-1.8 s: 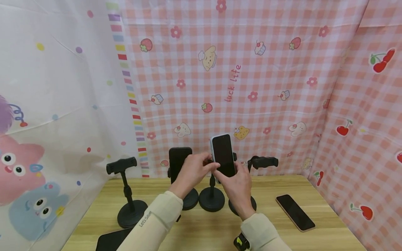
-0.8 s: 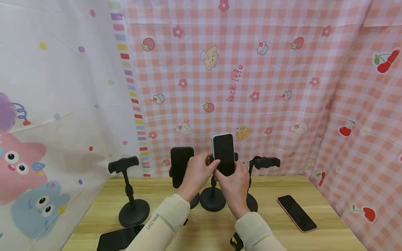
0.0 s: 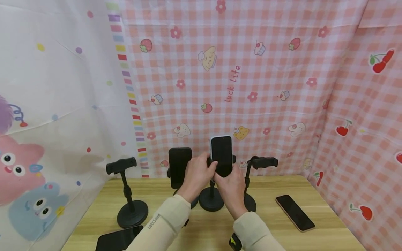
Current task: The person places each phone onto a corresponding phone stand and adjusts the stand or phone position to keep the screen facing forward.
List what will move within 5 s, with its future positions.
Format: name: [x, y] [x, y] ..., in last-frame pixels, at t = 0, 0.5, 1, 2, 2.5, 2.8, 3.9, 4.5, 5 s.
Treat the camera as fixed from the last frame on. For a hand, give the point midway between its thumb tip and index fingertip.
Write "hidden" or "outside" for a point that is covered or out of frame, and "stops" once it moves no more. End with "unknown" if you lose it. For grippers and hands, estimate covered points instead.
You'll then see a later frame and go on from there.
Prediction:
left hand: [213, 158] [210, 155] [209, 155] [207, 155] [207, 157] [207, 158] [206, 164] [208, 174] [208, 180]
right hand: [218, 167] [217, 166] [217, 166] [216, 167] [216, 170] [217, 169] [219, 178] [220, 182] [218, 189]

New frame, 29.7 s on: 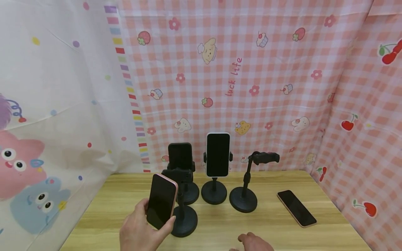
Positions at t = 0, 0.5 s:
phone with pink case: [161, 202] [169, 196]
left hand: [163, 205] [170, 199]
right hand: [231, 242] [219, 218]

